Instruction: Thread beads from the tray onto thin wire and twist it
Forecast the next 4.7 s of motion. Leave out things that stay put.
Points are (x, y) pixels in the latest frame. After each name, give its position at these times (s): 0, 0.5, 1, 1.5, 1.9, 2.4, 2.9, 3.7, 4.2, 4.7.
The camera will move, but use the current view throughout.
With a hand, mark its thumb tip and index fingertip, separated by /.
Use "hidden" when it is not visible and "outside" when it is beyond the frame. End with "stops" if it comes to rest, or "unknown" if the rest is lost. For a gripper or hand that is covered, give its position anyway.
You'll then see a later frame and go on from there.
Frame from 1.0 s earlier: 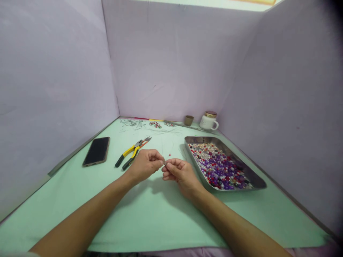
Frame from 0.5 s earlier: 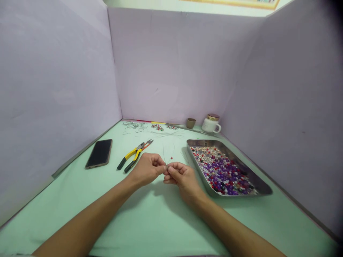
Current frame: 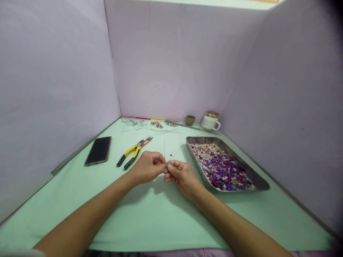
left hand: (166, 166)/(165, 169) (163, 161)/(162, 163) (164, 165)/(162, 165) (163, 161)/(161, 163) (163, 163)/(160, 164) (164, 165)/(163, 167) (166, 167)/(164, 170) (165, 166)/(163, 167) (165, 168)/(164, 169) (161, 164)/(159, 165)
right hand: (168, 165)/(166, 168) (167, 163)/(166, 164) (167, 167)/(167, 168) (167, 166)/(165, 165) (168, 169)/(167, 170) (168, 166)/(167, 168) (168, 169)/(167, 171) (165, 171)/(166, 169) (165, 174)/(165, 170) (172, 161)/(165, 165)

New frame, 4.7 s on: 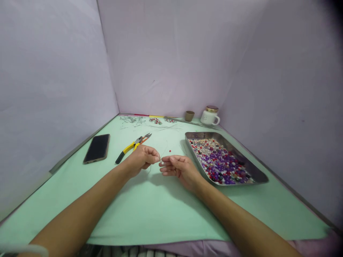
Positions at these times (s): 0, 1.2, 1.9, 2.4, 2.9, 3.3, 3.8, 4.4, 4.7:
thin beaded wire: (161, 161) (165, 162) (211, 136) (212, 138) (214, 137) (216, 136) (210, 138) (210, 137) (210, 146)
right hand: (170, 157)/(163, 161) (166, 162)/(166, 164) (211, 135)/(212, 137) (213, 141)/(213, 140) unknown

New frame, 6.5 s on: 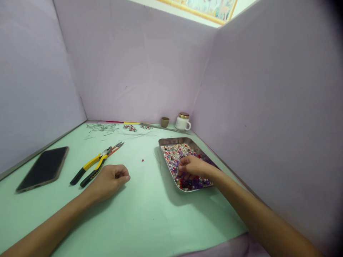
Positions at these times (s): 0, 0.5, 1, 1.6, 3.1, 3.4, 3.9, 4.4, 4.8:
thin beaded wire: (179, 163) (173, 144) (144, 153) (127, 179) (127, 180) (128, 176) (129, 173) stops
small red bead: (143, 160) (143, 160) (133, 157) (117, 152) (120, 156) (128, 172) stops
left hand: (130, 177)/(127, 181) (134, 164)/(134, 165) (134, 159)/(135, 162) (115, 153)/(117, 152) (119, 155)/(120, 158) (122, 152)/(130, 159) (128, 175)/(134, 174) (126, 173)/(133, 169) (129, 174)/(134, 168)
right hand: (180, 170)/(180, 172) (172, 144)/(173, 148) (142, 154)/(142, 157) (125, 179)/(129, 184) (125, 179)/(128, 185) (127, 175)/(129, 180) (129, 174)/(129, 176) (131, 171)/(127, 177) (129, 172)/(129, 174)

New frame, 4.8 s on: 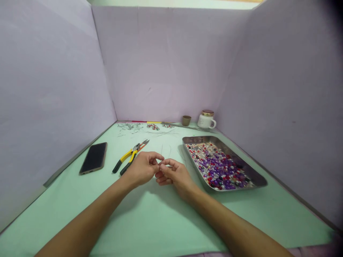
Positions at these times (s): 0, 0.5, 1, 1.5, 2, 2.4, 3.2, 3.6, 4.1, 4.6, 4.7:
thin beaded wire: (160, 166) (161, 168) (162, 167) (162, 167) (161, 167) (163, 172) (165, 162) stops
small red bead: (159, 165) (160, 166) (160, 168) (161, 169) (160, 169) (164, 175) (165, 166) stops
left hand: (161, 166)/(165, 162) (161, 166)/(163, 162) (161, 166)/(160, 169) (161, 165)/(159, 168) (160, 163)/(159, 166) (161, 172)/(165, 175) (164, 162)/(163, 169) stops
right hand: (162, 165)/(160, 167) (160, 170)/(159, 175) (161, 171)/(159, 175) (164, 169)/(159, 172) (162, 170)/(159, 172) (167, 175)/(167, 180) (165, 162)/(166, 163) stops

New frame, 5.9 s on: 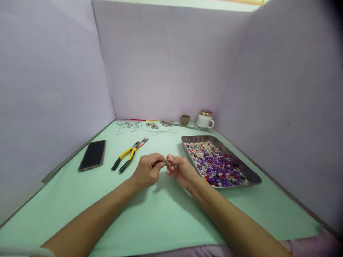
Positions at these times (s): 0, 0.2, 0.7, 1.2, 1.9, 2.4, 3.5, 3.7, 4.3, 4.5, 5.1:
thin beaded wire: (167, 160) (164, 157) (164, 157) (157, 182) (160, 157) (162, 157) (162, 160) (162, 159) (160, 161) (161, 161) (160, 164)
small red bead: (164, 160) (164, 159) (164, 160) (163, 161) (161, 161) (161, 162) (161, 161) (161, 161) (159, 164) (160, 165) (159, 168)
left hand: (165, 162)/(167, 166) (164, 158)/(162, 160) (165, 158)/(163, 162) (155, 184)/(156, 187) (148, 144)/(148, 147) (162, 159)/(163, 164) (159, 162)/(160, 161) (160, 162)/(161, 161) (159, 155)/(157, 155) (155, 150)/(153, 150) (157, 153)/(160, 154)
right hand: (168, 155)/(168, 160) (167, 155)/(165, 157) (164, 159)/(163, 158) (160, 185)/(158, 187) (162, 163)/(161, 162) (163, 162)/(160, 160) (162, 165)/(160, 163) (162, 163)/(160, 163) (160, 165)/(158, 169) (160, 165)/(159, 168) (160, 171)/(158, 175)

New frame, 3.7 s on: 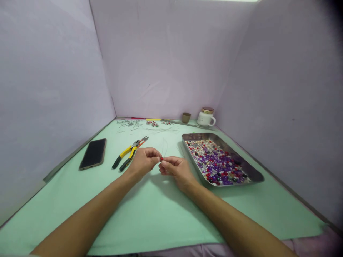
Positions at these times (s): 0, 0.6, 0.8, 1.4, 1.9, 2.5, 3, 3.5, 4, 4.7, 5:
thin beaded wire: (162, 158) (160, 159) (161, 159) (160, 163) (160, 161) (157, 159) (160, 160) (157, 165) stops
small red bead: (161, 159) (159, 163) (160, 163) (159, 167) (159, 164) (157, 164) (160, 163) (158, 170) stops
left hand: (160, 160)/(161, 160) (159, 153)/(156, 153) (155, 148)/(153, 149) (157, 152)/(160, 152) (157, 150)/(153, 149) (156, 150)/(152, 156) (152, 151)/(149, 156) (155, 153)/(154, 155) (155, 151)/(154, 155) (153, 151)/(152, 153) (154, 150)/(154, 152)
right hand: (162, 162)/(160, 162) (160, 163)/(158, 167) (160, 163)/(159, 166) (160, 169)/(158, 174) (160, 167)/(160, 172) (158, 168)/(155, 165) (161, 165)/(160, 165) (158, 172)/(158, 175) stops

